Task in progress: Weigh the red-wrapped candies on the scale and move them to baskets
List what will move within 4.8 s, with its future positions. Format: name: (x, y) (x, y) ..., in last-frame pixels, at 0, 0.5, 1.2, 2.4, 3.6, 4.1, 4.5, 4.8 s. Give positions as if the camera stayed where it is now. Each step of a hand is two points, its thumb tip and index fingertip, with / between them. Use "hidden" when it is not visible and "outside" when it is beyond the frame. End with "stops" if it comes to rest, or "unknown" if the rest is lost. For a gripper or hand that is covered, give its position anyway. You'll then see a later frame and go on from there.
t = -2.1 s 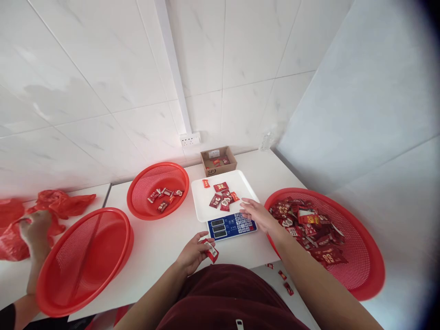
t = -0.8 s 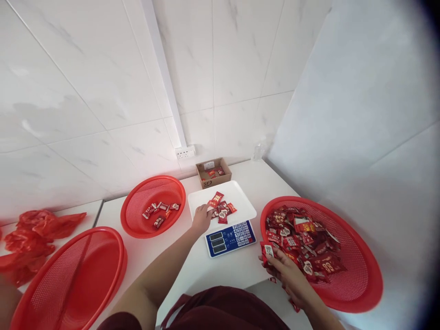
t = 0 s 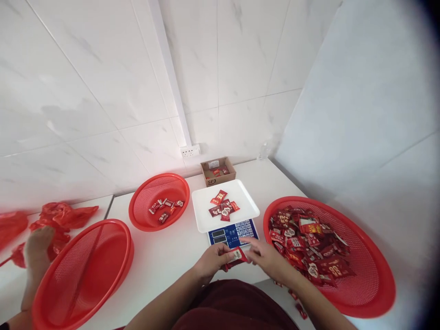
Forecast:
red candy packet with white label: (235, 257) (213, 205) (212, 240) (222, 254) (199, 231) (203, 235) (205, 239) (208, 219)
left hand: (237, 255)/(231, 258) (218, 207)/(217, 205) (217, 244)/(216, 243) (229, 258)/(227, 255) (203, 226)/(202, 226) (205, 226)/(204, 232) (207, 228)/(206, 236) (215, 221)/(212, 215)
right hand: (242, 253)/(235, 240) (275, 241)/(271, 235) (314, 267)/(313, 268) (309, 242)/(305, 245) (287, 252)/(281, 249) (275, 253)/(275, 253) stops

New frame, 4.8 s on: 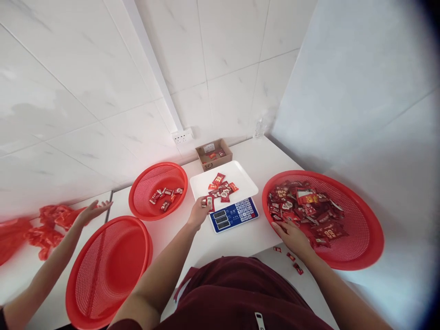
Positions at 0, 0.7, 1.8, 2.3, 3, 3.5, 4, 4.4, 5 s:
red plastic mesh basket: (109, 271) (109, 271) (109, 271) (109, 271) (109, 271) (147, 211) (160, 201) stops
red candy packet with white label: (207, 203) (217, 184) (217, 184) (217, 184) (217, 184) (217, 184) (217, 184) hidden hidden
handful of red-wrapped candies: (224, 192) (224, 192) (224, 192) (224, 192) (224, 192) (224, 192) (224, 192) (224, 189) (186, 187)
left hand: (213, 203)/(210, 198) (203, 212)/(205, 221) (240, 267)/(250, 253) unknown

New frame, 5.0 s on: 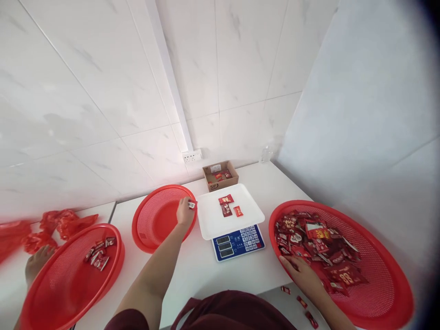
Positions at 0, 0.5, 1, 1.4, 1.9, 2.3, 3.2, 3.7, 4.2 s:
handful of red-wrapped candies: (191, 205) (180, 218) stops
small orange-red candy packet: (238, 211) (238, 211) (238, 211) (238, 211) (238, 211) (229, 215) hidden hidden hidden
pair of dark red candy packets: (226, 205) (226, 205) (230, 208) (219, 212) (183, 213) (158, 214) stops
left hand: (192, 207)/(192, 201) (216, 206)/(212, 196) (241, 212)/(238, 206) (220, 201)/(219, 201) (191, 204)/(190, 204) (230, 217)/(236, 212) (214, 238)/(215, 231) (222, 243)/(223, 236) (229, 248)/(232, 243)

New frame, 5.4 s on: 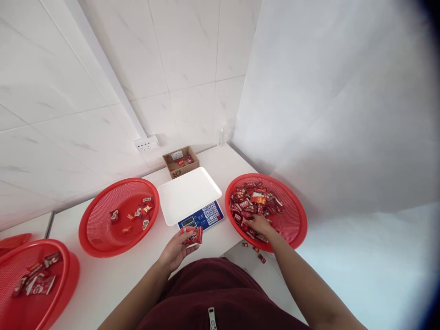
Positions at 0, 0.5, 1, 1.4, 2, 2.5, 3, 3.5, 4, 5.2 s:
red printed candy packet: (192, 237) (193, 237) (195, 237) (195, 237) (194, 234) (177, 200) stops
bunch of red and white candy packets: hidden hidden hidden hidden (261, 214) (254, 209) (203, 237) (196, 234) (193, 236) (194, 238)
left hand: (193, 231)/(194, 229) (193, 232)/(193, 230) (196, 232)/(196, 230) (195, 233)/(196, 231) (195, 234)/(194, 229) (184, 205)/(176, 199) (207, 233)/(204, 228) (198, 230)/(197, 226) (192, 232)/(192, 229) (193, 233)/(193, 231)
right hand: (244, 220)/(247, 219) (252, 214)/(253, 209) (248, 230)/(255, 216) (257, 227)/(252, 216) (258, 216)/(258, 204) (246, 210)/(249, 199) (205, 241)/(201, 218) (236, 213)/(234, 206) (261, 219)/(255, 213) (248, 226)/(246, 220)

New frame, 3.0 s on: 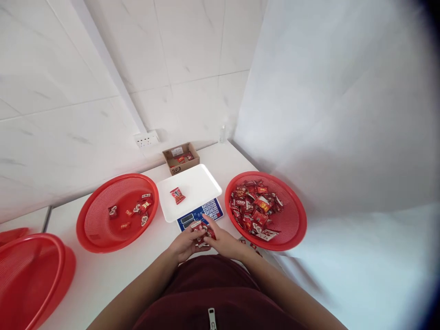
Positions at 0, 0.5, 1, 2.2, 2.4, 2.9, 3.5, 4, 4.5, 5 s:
bunch of red and white candy packets: (203, 235) (196, 232) (192, 234) (193, 235) (193, 236) (193, 236) (185, 240) (175, 243) (175, 242) (172, 233)
small orange candy packet: hidden hidden hidden hidden hidden hidden (207, 193) (193, 191) (193, 187) (193, 187)
left hand: (207, 230)/(204, 226) (197, 227)/(197, 223) (191, 230)/(191, 226) (193, 231)/(193, 228) (192, 231)/(192, 228) (192, 232)/(192, 229) (184, 235)/(184, 232) (174, 238)/(174, 236) (174, 237)/(174, 235) (174, 231)/(174, 228)
right hand: (205, 239)/(201, 215) (236, 211)/(234, 204) (260, 217)/(255, 211) (247, 224)/(245, 217) (250, 224)/(246, 219) (252, 222)/(249, 215) (209, 190)/(213, 189) (197, 185)/(197, 183) (181, 210)/(175, 199) (178, 224)/(177, 223)

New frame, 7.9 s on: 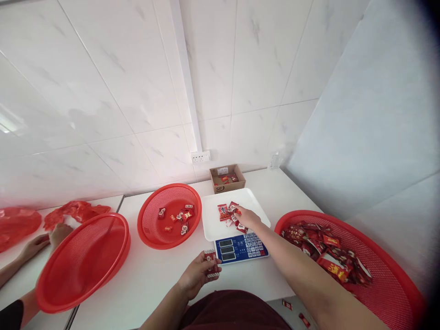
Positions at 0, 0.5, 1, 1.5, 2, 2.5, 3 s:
bunch of red and white candy packets: (211, 264) (221, 267) (242, 283) (258, 287) (245, 270) (245, 267) (246, 272)
left hand: (216, 260)/(215, 256) (227, 260)/(226, 262) (253, 284)/(245, 279) (264, 284)/(264, 275) (251, 268)/(249, 267) stops
right hand: (234, 214)/(234, 206) (264, 254)/(258, 259) (248, 275)/(250, 289) (266, 276)/(266, 292) (313, 277)/(313, 283) (292, 264)/(292, 264) (303, 266)/(299, 268)

